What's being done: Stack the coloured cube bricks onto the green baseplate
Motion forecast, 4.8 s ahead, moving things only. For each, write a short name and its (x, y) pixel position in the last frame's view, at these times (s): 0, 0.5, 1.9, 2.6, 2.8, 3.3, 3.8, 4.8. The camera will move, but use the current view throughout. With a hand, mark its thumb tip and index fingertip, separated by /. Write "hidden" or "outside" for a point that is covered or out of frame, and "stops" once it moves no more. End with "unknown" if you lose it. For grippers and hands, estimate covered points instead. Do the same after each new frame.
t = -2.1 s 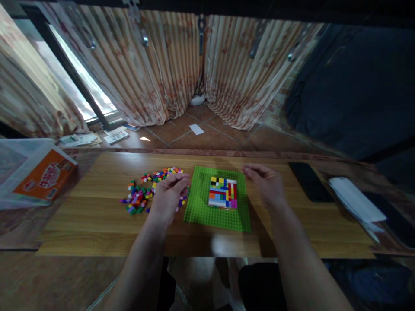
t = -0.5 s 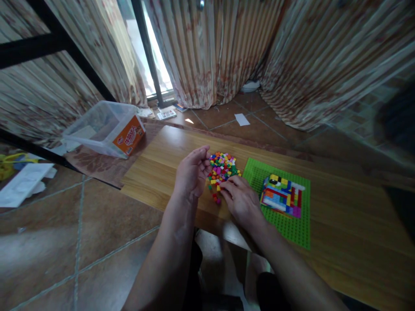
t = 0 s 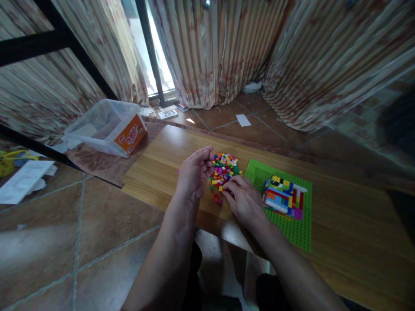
yellow cube brick: (221, 188) (230, 178) (236, 174) (231, 169) (241, 174) (302, 184) (295, 188) (292, 188)
left hand: (210, 152)/(212, 150) (234, 171)/(233, 172) (239, 178)/(242, 177) (236, 171)/(234, 167) (248, 176)/(246, 169) (260, 175)/(253, 171) (263, 174)/(256, 170) (258, 177)/(252, 170)
right hand: (224, 190)/(221, 192) (234, 181)/(228, 181) (237, 177)/(235, 178) (235, 184)/(229, 177) (244, 181)/(239, 172) (301, 187)/(297, 186) (295, 189)/(294, 187) (293, 189)/(294, 189)

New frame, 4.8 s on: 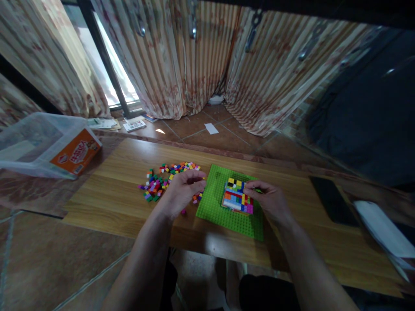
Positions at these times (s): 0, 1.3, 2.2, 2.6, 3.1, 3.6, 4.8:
yellow cube brick: hidden hidden (174, 190) (234, 178) (249, 186) (246, 185) (242, 184)
left hand: (210, 184)/(207, 177) (135, 162)/(136, 161) (130, 166)/(132, 160) (149, 166)/(151, 161) (230, 197)/(223, 184) (231, 201)/(228, 186) (230, 205)/(229, 188)
right hand: (244, 189)/(246, 189) (203, 196)/(199, 196) (174, 191)/(173, 192) (236, 182)/(231, 182) (252, 188)/(249, 189) (248, 189)/(245, 190) (247, 182)/(242, 183)

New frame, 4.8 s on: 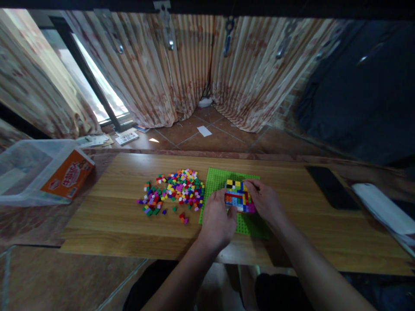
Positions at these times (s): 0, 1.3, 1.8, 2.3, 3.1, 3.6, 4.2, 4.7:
magenta cube brick: hidden hidden hidden (212, 176) (252, 187) stops
left hand: (233, 207)/(229, 190) (212, 204)/(220, 193) (207, 191)/(219, 184) (197, 186)/(207, 181) (233, 206)/(230, 194) (230, 208)/(232, 197) (229, 210)/(230, 196) (231, 210)/(230, 199)

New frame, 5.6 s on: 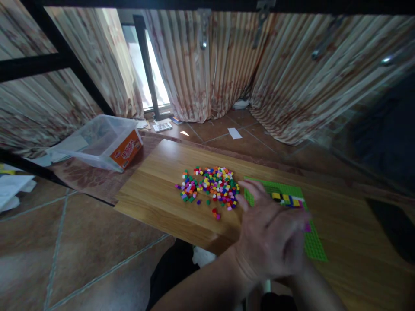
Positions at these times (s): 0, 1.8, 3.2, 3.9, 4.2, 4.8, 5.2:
light purple cube brick: hidden hidden hidden (247, 185) (256, 186) (247, 185) (225, 179)
red cube brick: hidden hidden hidden (252, 185) (260, 187) (317, 195) (305, 202)

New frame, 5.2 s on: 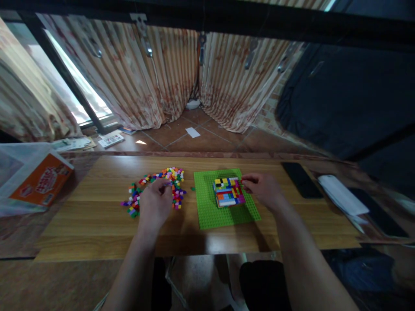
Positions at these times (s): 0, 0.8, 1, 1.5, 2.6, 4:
light purple cube brick: (171, 183) (165, 186) (163, 187) (166, 183) (225, 186) (238, 181)
left hand: (169, 187)/(171, 186) (162, 188)/(165, 187) (161, 189)/(163, 188) (167, 187)/(169, 186) (226, 184)/(225, 194) (237, 200)/(240, 194)
right hand: (242, 182)/(240, 181) (234, 179)/(238, 180) (234, 180)/(238, 181) (240, 174)/(244, 180) (237, 186)/(233, 186) (238, 181)/(240, 181)

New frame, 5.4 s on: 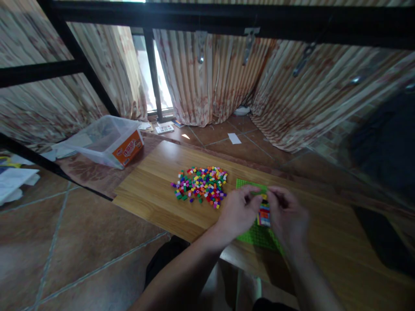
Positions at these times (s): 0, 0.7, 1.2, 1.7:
dark green cube brick: hidden (229, 192) (301, 200) (289, 206)
left hand: (259, 196)/(262, 191) (216, 169)/(213, 167) (243, 181)/(236, 177) (254, 186)/(248, 182)
right hand: (270, 193)/(265, 191) (232, 193)/(227, 194) (300, 203)/(291, 197) (291, 207)/(289, 201)

